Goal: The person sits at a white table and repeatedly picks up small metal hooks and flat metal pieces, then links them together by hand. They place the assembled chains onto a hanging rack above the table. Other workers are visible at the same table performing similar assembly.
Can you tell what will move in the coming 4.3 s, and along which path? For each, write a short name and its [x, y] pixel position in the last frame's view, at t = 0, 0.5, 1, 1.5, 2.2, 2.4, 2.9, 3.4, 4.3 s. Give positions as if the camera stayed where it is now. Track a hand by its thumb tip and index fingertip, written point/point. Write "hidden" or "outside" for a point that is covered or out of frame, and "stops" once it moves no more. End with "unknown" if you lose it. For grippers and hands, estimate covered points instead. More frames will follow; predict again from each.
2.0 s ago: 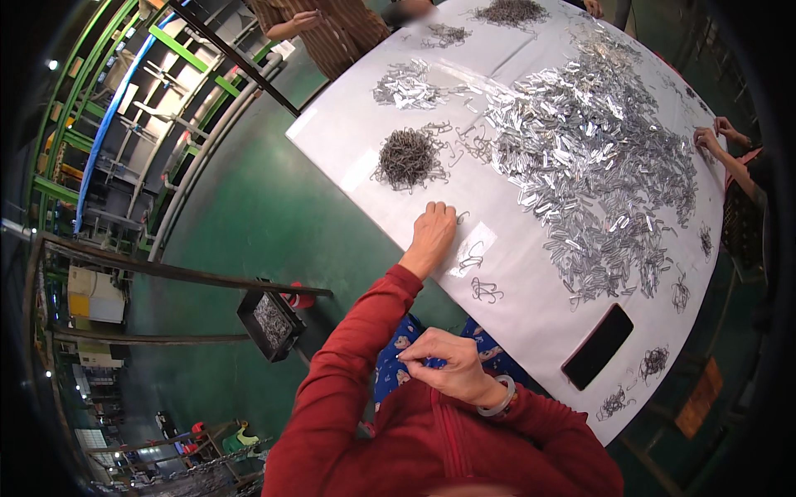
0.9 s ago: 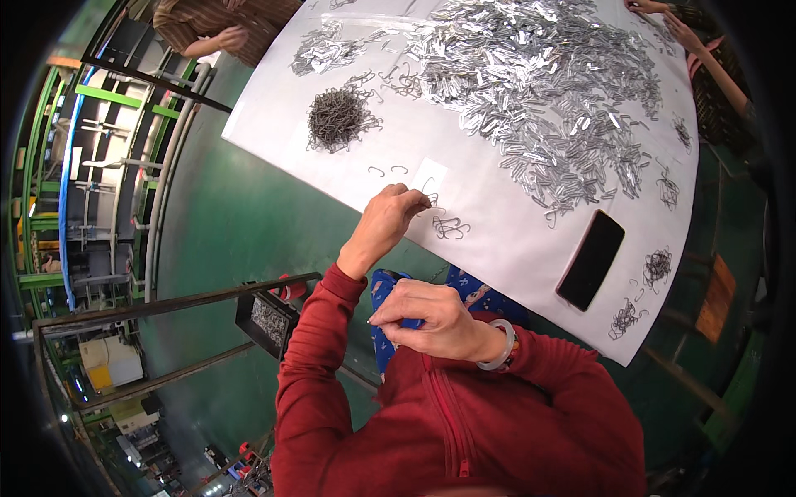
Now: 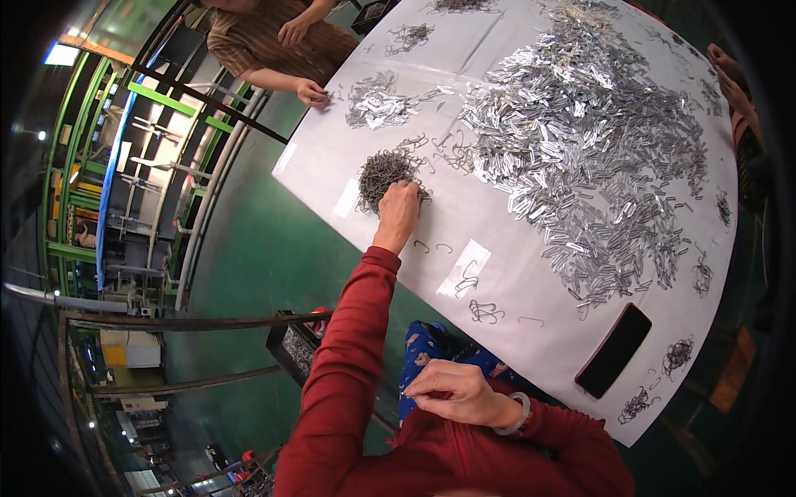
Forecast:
chain of hooks and flat metal pieces: [405, 394] [408, 369] [417, 362] [419, 353] [397, 328] [398, 337] [395, 368] [403, 366] [403, 362]
small dark hook: hidden [392, 208] [413, 360] hidden hidden hidden hidden hidden hidden
bent wire hook: hidden hidden hidden hidden hidden [469, 125] [498, 204] [474, 260] hidden
left hand: [417, 195]/[415, 192] [392, 216]/[390, 212] [413, 369]/[408, 364] [411, 351]/[409, 352] [396, 348]/[392, 350] [392, 354]/[388, 357] [388, 360]/[384, 363] [387, 364]/[382, 367] [399, 362]/[395, 362]
right hand: [417, 398]/[409, 391] [423, 372]/[415, 367] [429, 360]/[420, 353] [436, 343]/[424, 336] [481, 133]/[481, 133] [471, 130]/[473, 131] [497, 204]/[499, 204] [480, 259]/[474, 255] [546, 241]/[546, 235]

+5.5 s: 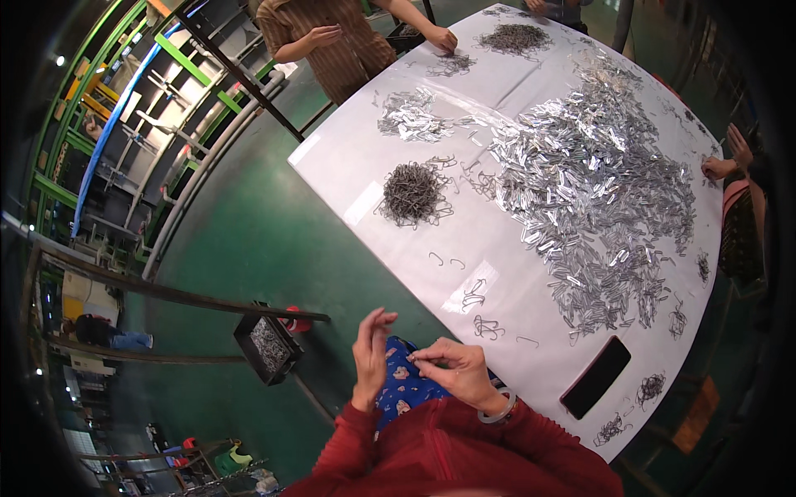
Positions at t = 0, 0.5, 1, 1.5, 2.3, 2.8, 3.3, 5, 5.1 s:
chain of hooks and flat metal pieces: [409, 359] [411, 375] [407, 382] [411, 379] [424, 374] [426, 364] [417, 351] [417, 363] [422, 363]
small dark hook: hidden hidden hidden hidden [423, 290] [423, 358] hidden hidden hidden
left hand: [387, 326]/[385, 307] [457, 177]/[457, 175] [455, 187]/[452, 178] [455, 181]/[456, 179] [417, 289]/[420, 287] [424, 363]/[420, 359] [412, 353]/[408, 352] [409, 360]/[406, 359] [409, 360]/[406, 359]
right hand: [420, 364]/[415, 356] [418, 383]/[412, 373] [415, 389]/[409, 380] [420, 387]/[412, 378] [429, 376]/[423, 368] [436, 367]/[428, 357] [472, 193]/[460, 184] [557, 278]/[549, 272] [556, 281]/[549, 276]

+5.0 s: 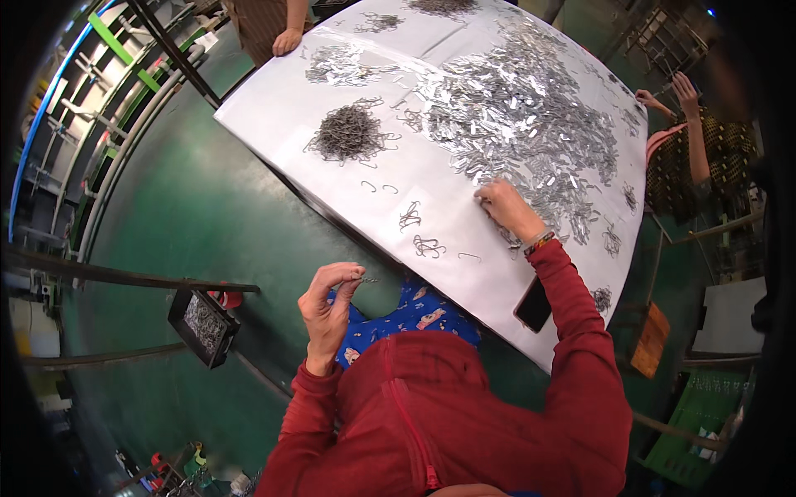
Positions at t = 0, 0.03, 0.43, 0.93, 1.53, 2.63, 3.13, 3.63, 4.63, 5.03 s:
chain of hooks and flat metal pieces: [367, 280] [371, 279] [379, 273] [370, 261] [359, 278] [356, 317] [358, 290] [365, 258] [352, 243] [359, 264]
flat metal piece: [479, 198] [479, 200] [436, 198] [369, 253] hidden hidden hidden hidden hidden hidden
small dark hook: hidden hidden hidden hidden hidden [388, 146] [339, 153] [361, 253] hidden hidden
left hand: [357, 278]/[354, 275] [358, 278]/[355, 275] [369, 271]/[370, 266] [367, 265]/[365, 259] [374, 153]/[374, 147] [385, 148]/[384, 142] [336, 158]/[338, 158] [360, 266]/[356, 258] [338, 255]/[336, 252] [343, 253]/[341, 252]
right hand: [487, 200]/[479, 195] [486, 203]/[479, 199] [441, 196]/[435, 190] [375, 256]/[369, 243] [366, 283]/[362, 271] [364, 321]/[356, 313] [368, 296]/[361, 286] [372, 260]/[366, 251] [396, 138]/[393, 137] [467, 196]/[467, 198]

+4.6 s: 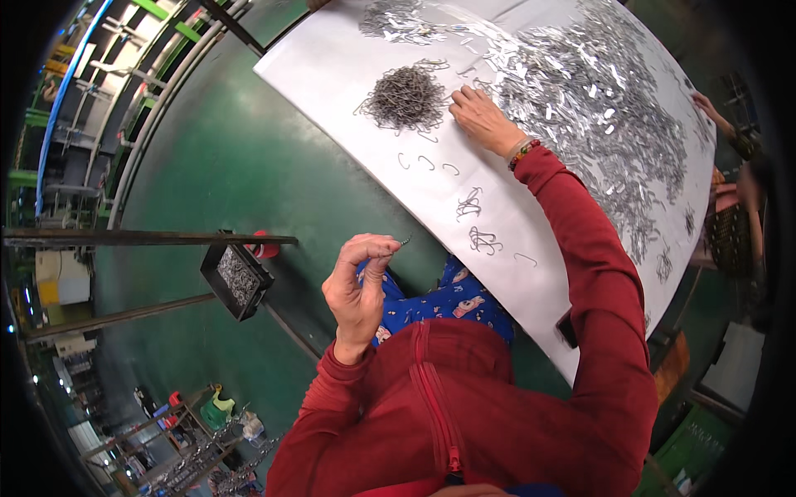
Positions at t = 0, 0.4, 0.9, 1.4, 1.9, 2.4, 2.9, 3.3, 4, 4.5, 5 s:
chain of hooks and flat metal pieces: [403, 244] [408, 267] [417, 281] [398, 267] [402, 277] [409, 274] [403, 264] [400, 279] [401, 261] hidden hidden
curved wire hook: hidden [533, 196] [551, 295] [549, 302] stops
flat metal piece: hidden hidden hidden hidden hidden hidden [612, 198] [553, 177] [479, 187] hidden hidden
left hand: [386, 255]/[384, 251] [391, 252]/[390, 253] [383, 259]/[381, 255] [378, 258]/[380, 254] [391, 260]/[391, 258] [394, 261]/[392, 255] [394, 254]/[394, 250] [388, 257]/[386, 256] [390, 258]/[390, 256] [415, 230]/[409, 228] [417, 239]/[413, 236]
right hand: [460, 113]/[457, 111] [532, 192]/[532, 194] [560, 293]/[552, 285] [572, 250]/[576, 240] [577, 251]/[580, 232] [612, 226]/[610, 205] [614, 203]/[613, 199] [559, 184]/[554, 179] [486, 190]/[481, 182] [515, 123]/[517, 105] [486, 120]/[489, 101]

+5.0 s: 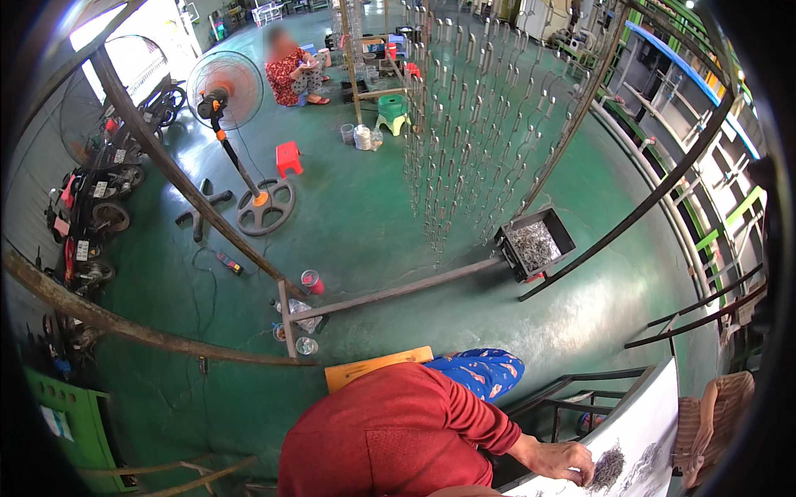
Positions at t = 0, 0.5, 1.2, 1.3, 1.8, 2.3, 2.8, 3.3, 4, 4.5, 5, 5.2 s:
chain of hooks and flat metal pieces: hidden hidden hidden hidden [563, 449] [565, 454] [559, 449] [538, 458] [597, 477] [638, 453] [629, 430] [614, 395]
left hand: [578, 487]/[578, 484] [582, 484]/[582, 481] [571, 462]/[574, 462] [567, 461]/[569, 461] [581, 458]/[581, 459] [572, 455]/[573, 455] [573, 445]/[577, 449] [576, 476]/[577, 474] [602, 477]/[604, 471] [645, 460]/[645, 454] unknown
right hand: outside outside [590, 471]/[599, 462] [588, 470]/[594, 458] [590, 466]/[600, 456] [585, 468]/[594, 465] [553, 453]/[561, 451] [552, 474]/[559, 472] [602, 479]/[610, 473] [638, 471]/[646, 462] [659, 456]/[673, 443] [572, 408]/[573, 402]

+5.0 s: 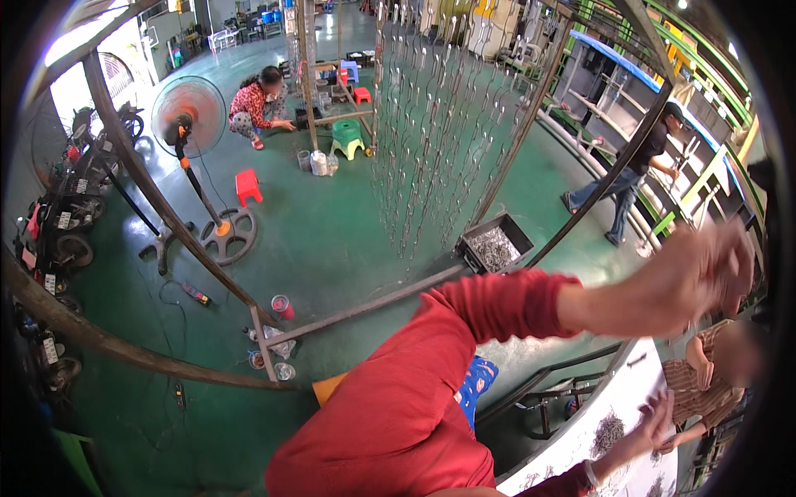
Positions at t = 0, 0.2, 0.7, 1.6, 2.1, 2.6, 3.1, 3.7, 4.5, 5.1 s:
chain of hooks and flat metal pieces: [623, 360] [599, 305] [336, 152] [343, 161] [317, 162] hidden hidden hidden hidden hidden
left hand: [737, 269]/[737, 276] [725, 113]/[726, 107] outside outside outside [385, 206]/[384, 196] [386, 360]/[381, 355] [380, 326]/[372, 322] [373, 319]/[366, 315] [372, 323]/[368, 312]
right hand: [658, 406]/[669, 392] [558, 390]/[558, 385] [523, 423]/[526, 418] [527, 429]/[531, 421] [527, 428]/[530, 420] [507, 421]/[512, 415] [502, 420]/[508, 413] [497, 406]/[506, 395] stops

